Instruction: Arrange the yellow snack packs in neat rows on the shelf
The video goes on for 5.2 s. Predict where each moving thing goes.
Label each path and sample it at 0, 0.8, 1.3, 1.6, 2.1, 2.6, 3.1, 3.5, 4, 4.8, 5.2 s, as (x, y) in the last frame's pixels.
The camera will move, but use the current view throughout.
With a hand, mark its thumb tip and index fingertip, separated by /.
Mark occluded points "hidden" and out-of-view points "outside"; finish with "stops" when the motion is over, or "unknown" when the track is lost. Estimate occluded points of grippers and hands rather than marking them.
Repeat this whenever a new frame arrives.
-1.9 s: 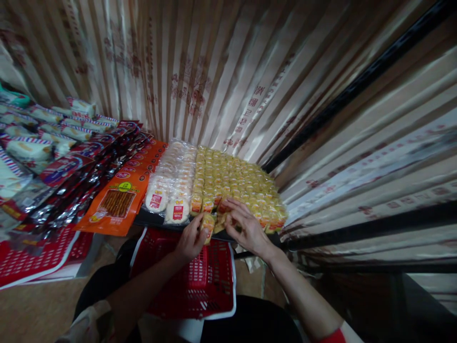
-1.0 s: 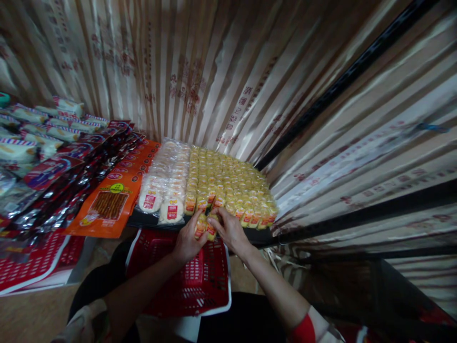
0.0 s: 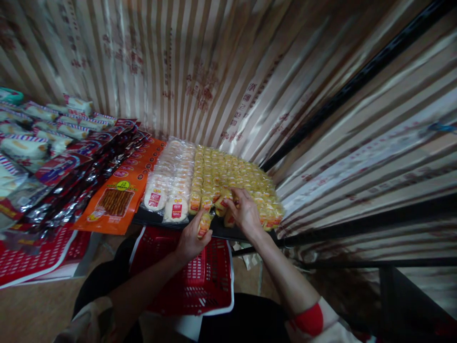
small yellow snack pack: (204, 225) (205, 225) (204, 224) (204, 223) (192, 218) (192, 213) (166, 224) (169, 219) (174, 211) (193, 221) (210, 228)
left hand: (207, 231)/(204, 210) (207, 232)/(206, 211) (207, 231)/(205, 211) (206, 229)/(204, 210) (193, 223)/(190, 205) (192, 218)/(193, 200) (168, 227)/(165, 209) (168, 223)/(167, 205) (172, 217)/(173, 200) (188, 226)/(192, 210) (204, 230)/(210, 215)
right hand: (226, 198)/(224, 189) (217, 200)/(212, 193) (215, 203)/(214, 192) (217, 209)/(214, 204) (208, 219)/(207, 210) (203, 207)/(202, 205) (186, 223)/(185, 215) (178, 219)/(178, 210) (182, 214)/(181, 201) (195, 237)/(196, 226) (205, 237)/(211, 231)

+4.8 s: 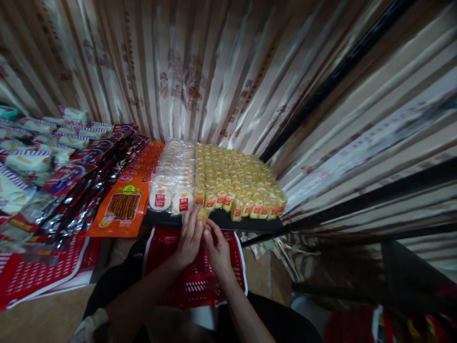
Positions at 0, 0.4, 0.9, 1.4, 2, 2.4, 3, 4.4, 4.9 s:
small yellow snack pack: (203, 216) (219, 221) (221, 204) stops
left hand: (198, 222)/(201, 206) (214, 224)/(217, 209) (211, 225)/(218, 209) (210, 224)/(221, 211) (210, 227)/(222, 212) (210, 227)/(222, 213) (212, 227)/(223, 212) (200, 222)/(206, 207) (177, 209)/(179, 198)
right hand: (206, 231)/(206, 221) (216, 230)/(220, 224) (225, 212)/(225, 207) (224, 218)/(221, 208) (233, 226)/(233, 211) (234, 224)/(234, 208) (235, 222)/(236, 206) (220, 222)/(218, 206) (188, 227)/(178, 213)

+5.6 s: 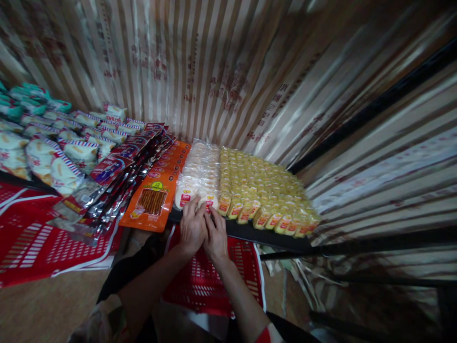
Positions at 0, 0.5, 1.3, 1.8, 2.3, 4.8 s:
left hand: (201, 213)/(206, 203) (201, 212)/(206, 203) (205, 212)/(208, 202) (213, 215)/(216, 207) (228, 227)/(237, 214) unknown
right hand: (205, 225)/(204, 210) (207, 224)/(206, 209) (230, 221)/(230, 204) (234, 228)/(231, 210) (241, 230)/(246, 212) (245, 325)/(231, 309)

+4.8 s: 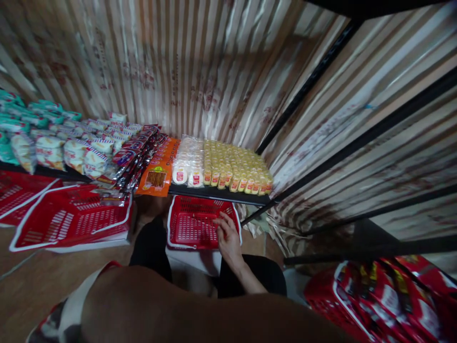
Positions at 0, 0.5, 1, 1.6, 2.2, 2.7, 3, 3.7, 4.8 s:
right hand: (221, 227)/(213, 221) (224, 210)/(217, 206) (227, 178)/(226, 172) (226, 178)/(224, 178) (233, 178)/(231, 178) (232, 182)/(229, 177) (233, 185)/(228, 177) stops

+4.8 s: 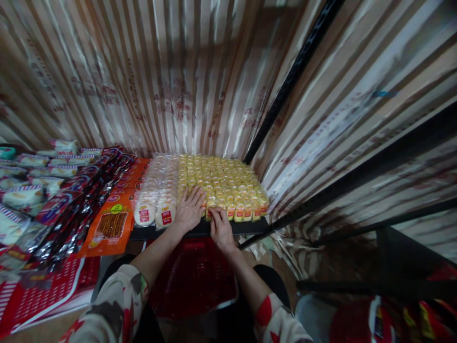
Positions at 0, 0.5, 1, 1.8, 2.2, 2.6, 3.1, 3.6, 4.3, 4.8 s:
left hand: (204, 208)/(207, 194) (200, 212)/(199, 195) (209, 232)/(214, 216) (219, 237)/(226, 222) (232, 236)/(238, 222) (231, 235)/(239, 222) (231, 246)/(240, 233) (204, 273)/(218, 257) (172, 260)/(179, 244) (153, 248)/(159, 230)
right hand: (214, 220)/(207, 208) (215, 221)/(207, 206) (226, 232)/(218, 216) (235, 227)/(237, 211) (243, 227)/(244, 212) (254, 225)/(260, 210) (259, 214)/(268, 205) (258, 211)/(264, 201) (204, 235)/(195, 224) (173, 233)/(165, 221)

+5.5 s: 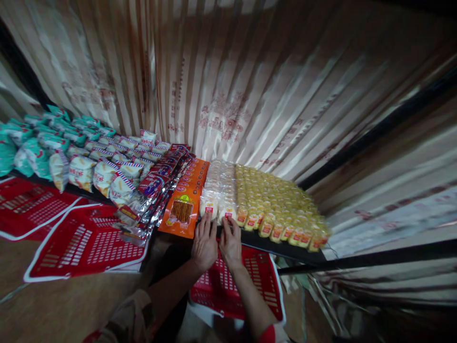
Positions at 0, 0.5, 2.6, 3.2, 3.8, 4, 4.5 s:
left hand: (213, 237)/(217, 220) (207, 222)/(210, 207) outside outside outside outside outside
right hand: (225, 231)/(223, 217) (224, 229)/(223, 215) outside outside outside outside/(10, 176) (47, 180)/(59, 167)

